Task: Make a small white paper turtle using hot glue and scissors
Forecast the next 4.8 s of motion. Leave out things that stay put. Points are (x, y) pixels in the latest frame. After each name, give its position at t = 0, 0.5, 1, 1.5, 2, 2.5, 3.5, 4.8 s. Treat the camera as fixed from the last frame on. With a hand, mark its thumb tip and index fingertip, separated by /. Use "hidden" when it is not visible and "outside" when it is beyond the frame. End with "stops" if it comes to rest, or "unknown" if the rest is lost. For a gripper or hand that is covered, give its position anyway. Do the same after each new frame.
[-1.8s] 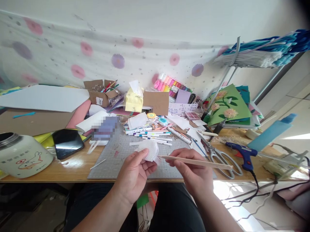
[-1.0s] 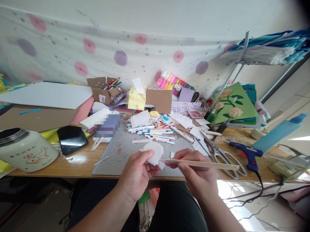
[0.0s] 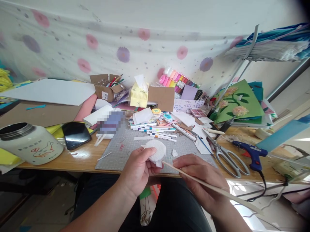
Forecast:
white paper turtle: (156, 151) (159, 155) (157, 153) (157, 152) (162, 155) (162, 157) (155, 141) (152, 149)
pointed wooden craft stick: (208, 185) (219, 200) (222, 180) (192, 164) (186, 162) (192, 157) (197, 144) (197, 144)
small white paper tab: (175, 153) (175, 153) (175, 153) (175, 153) (175, 153) (175, 153) (174, 154) (164, 151)
left hand: (157, 149)/(155, 153) (161, 151)/(161, 156) (160, 151)/(160, 150) (161, 153)/(161, 146) (166, 157)/(164, 156) (162, 157)/(161, 157) (156, 140)/(156, 139) (152, 146)/(155, 143)
right hand: (184, 178)/(179, 176) (185, 181)/(176, 181) (205, 183)/(203, 185) (172, 166)/(167, 171) (158, 172)/(164, 179) (168, 163)/(170, 171) (178, 153)/(175, 155) (200, 151)/(199, 147)

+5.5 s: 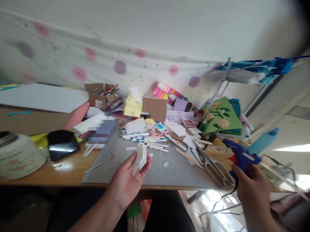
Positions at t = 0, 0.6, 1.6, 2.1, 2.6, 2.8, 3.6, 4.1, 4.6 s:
white paper turtle: (140, 157) (139, 161) (138, 164) (139, 167) (138, 164) (142, 161) (141, 159) (147, 173) (139, 171)
blue hot glue gun: (242, 155) (180, 180) (184, 187) (186, 189) (187, 193) (217, 172) (236, 155) (238, 164) (238, 164)
small white paper tab: (151, 155) (150, 158) (151, 160) (151, 163) (153, 157) (154, 156) (155, 156) (162, 170) (156, 170)
left hand: (139, 153)/(143, 150) (137, 154)/(144, 154) (136, 156)/(141, 154) (138, 157)/(142, 159) (138, 156)/(139, 157) (139, 156)/(141, 154) (140, 156)/(143, 150) (144, 163)/(152, 165) (136, 161)/(145, 165)
right hand: (231, 163)/(235, 161) (169, 195)/(176, 196) (173, 191)/(176, 197) (178, 193)/(180, 198) (181, 199)/(185, 203) (207, 178)/(206, 173) (241, 159)/(246, 166) (169, 162)/(159, 164) (157, 172)/(160, 173)

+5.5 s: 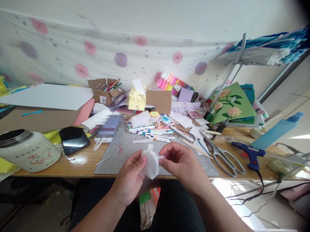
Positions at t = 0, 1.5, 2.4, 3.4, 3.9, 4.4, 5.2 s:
white paper turtle: (151, 164) (151, 167) (156, 169) (145, 159) (146, 156) (147, 157) (149, 158)
pointed wooden craft stick: (196, 148) (194, 169) (203, 169) (211, 156) (184, 164) (195, 146) (182, 145)
left hand: (146, 156)/(150, 156) (155, 169)/(150, 163) (159, 168)/(154, 162) (145, 152)/(145, 149) (145, 152)/(142, 149) (146, 154)/(143, 148) (148, 155)/(145, 150)
right hand: (157, 162)/(160, 157) (172, 168)/(175, 169) (168, 164)/(171, 169) (194, 147)/(188, 140) (187, 148)/(181, 145) (197, 145)/(194, 143) (200, 145)/(201, 145)

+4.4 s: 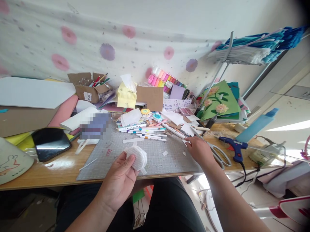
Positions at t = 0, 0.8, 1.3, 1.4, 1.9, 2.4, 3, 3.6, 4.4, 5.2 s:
white paper turtle: (137, 158) (138, 159) (138, 162) (138, 162) (136, 161) (137, 166) (136, 169) (136, 170) (135, 165) (137, 164)
pointed wooden craft stick: (186, 142) (173, 143) (173, 143) (173, 143) (173, 143) (173, 143) (173, 143) (173, 143) (174, 144) (184, 133)
small white paper tab: (165, 153) (165, 153) (165, 153) (165, 154) (164, 155) (149, 155) (137, 165) (139, 169) (144, 159) (146, 157)
white paper square: (190, 146) (190, 146) (190, 146) (190, 146) (190, 146) (190, 146) (190, 146) (190, 146) hidden (174, 149)
left hand: (135, 155)/(132, 149) (138, 155)/(134, 151) (136, 158)/(134, 152) (135, 158)/(133, 153) (134, 157)/(134, 151) (136, 158)/(138, 157) (135, 160)/(139, 160) (134, 160)/(139, 158) (136, 162)/(136, 154) (138, 162)/(136, 154)
right hand: (188, 142)/(185, 140) (191, 142)/(192, 142) (168, 152)/(166, 151) (167, 154)/(165, 153) (168, 152)/(165, 151) (158, 152)/(158, 156) (148, 170)/(140, 171) (158, 172)/(146, 167) (183, 146)/(178, 146) (180, 142)/(177, 136)

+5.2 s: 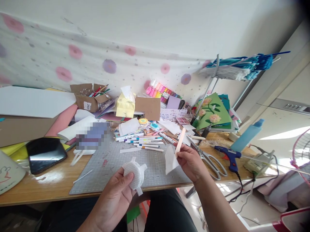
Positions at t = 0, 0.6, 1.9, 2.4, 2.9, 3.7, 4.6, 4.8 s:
white paper turtle: (134, 175) (131, 171) (140, 166) (134, 173) (133, 176) (129, 178) (137, 183) (140, 184)
pointed wooden craft stick: (180, 142) (157, 182) (188, 159) (198, 182) (189, 187) (180, 183) (165, 166) (165, 168)
small white paper tab: (144, 167) (139, 162) hidden hidden hidden hidden hidden hidden
white paper square: (170, 159) (152, 158) (150, 166) stops
left hand: (136, 172)/(134, 165) (130, 166)/(128, 164) (138, 162)/(137, 158) (134, 173)/(130, 163) (133, 177)/(127, 167) (134, 174)/(126, 170) (145, 183)/(137, 180) (145, 188)/(139, 173)
right hand: (177, 151)/(173, 146) (159, 174)/(154, 175) (180, 161)/(178, 161) (173, 178)/(170, 175) (162, 180)/(157, 177) (160, 180)/(155, 180) (152, 180)/(152, 177) (149, 181)/(153, 182)

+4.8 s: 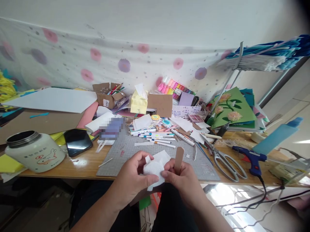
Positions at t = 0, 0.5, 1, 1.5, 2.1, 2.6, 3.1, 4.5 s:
white paper turtle: (154, 173) (144, 154) (140, 160) stops
pointed wooden craft stick: (178, 161) (192, 148) (202, 150) (195, 165) (191, 170) (187, 172) (183, 168) (180, 165)
left hand: (159, 177)/(153, 163) (146, 156)/(147, 153) (147, 150)/(145, 145) (168, 170)/(168, 178) (164, 183)/(168, 193) (161, 188)/(165, 197) (162, 186)/(164, 193) (159, 188)/(166, 189)
right hand: (162, 172)/(166, 174) (186, 155)/(182, 148) (199, 146)/(190, 148) (180, 164)/(171, 168) (177, 168)/(169, 176) (173, 172)/(166, 186) (171, 169)/(165, 178) (169, 164)/(164, 173)

